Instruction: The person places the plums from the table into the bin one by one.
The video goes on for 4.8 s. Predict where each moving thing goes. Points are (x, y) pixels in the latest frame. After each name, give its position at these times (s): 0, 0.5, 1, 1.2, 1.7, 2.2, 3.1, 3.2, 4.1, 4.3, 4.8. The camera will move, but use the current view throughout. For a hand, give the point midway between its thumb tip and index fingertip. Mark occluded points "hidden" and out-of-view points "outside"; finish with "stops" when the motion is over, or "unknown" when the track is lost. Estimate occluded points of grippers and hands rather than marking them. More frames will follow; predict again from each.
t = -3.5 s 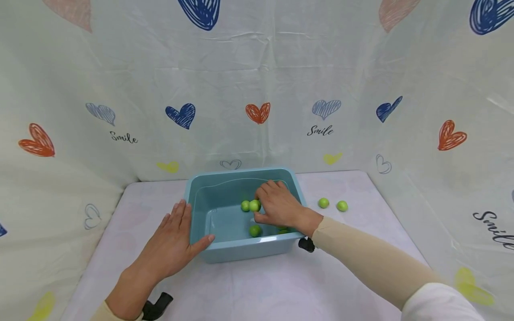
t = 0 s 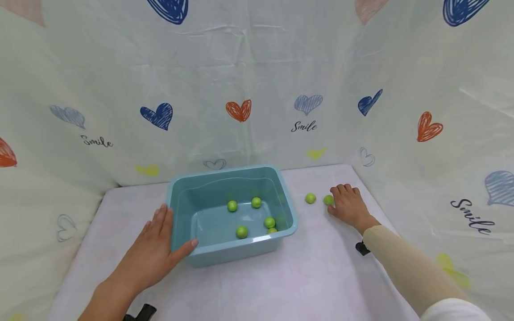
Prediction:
green plum: (328, 200) (328, 200) (327, 196) (326, 196) (316, 188) (289, 176) (239, 207) stops
right hand: (331, 199) (331, 201) (330, 199) (328, 198) (319, 191) (291, 178) (239, 210) stops

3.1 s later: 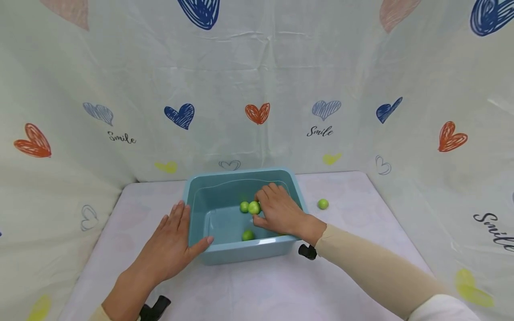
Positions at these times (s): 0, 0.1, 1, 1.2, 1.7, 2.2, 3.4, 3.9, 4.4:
right hand: (254, 211) (254, 211) (253, 214) (253, 214) (252, 214) (252, 215) (322, 197) (324, 208) (326, 207)

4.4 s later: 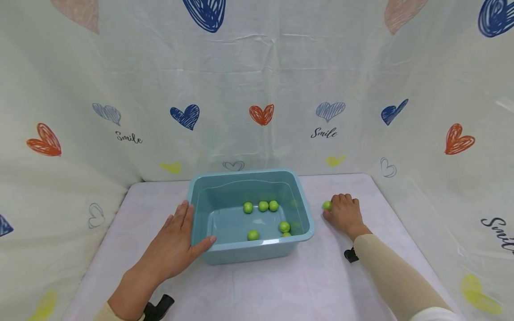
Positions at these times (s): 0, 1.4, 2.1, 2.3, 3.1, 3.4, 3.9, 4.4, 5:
green plum: (328, 205) (320, 181) (282, 178) (273, 182) (255, 203) (255, 205) (256, 207) (255, 208) (275, 222)
right hand: (330, 209) (323, 185) (287, 181) (277, 186) (258, 206) (257, 208) stops

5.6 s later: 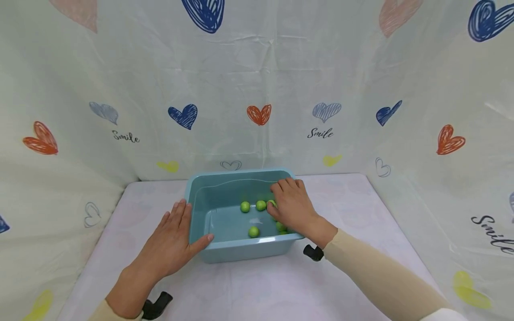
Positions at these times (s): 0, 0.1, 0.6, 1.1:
right hand: (270, 198) (277, 197) (292, 208) unknown

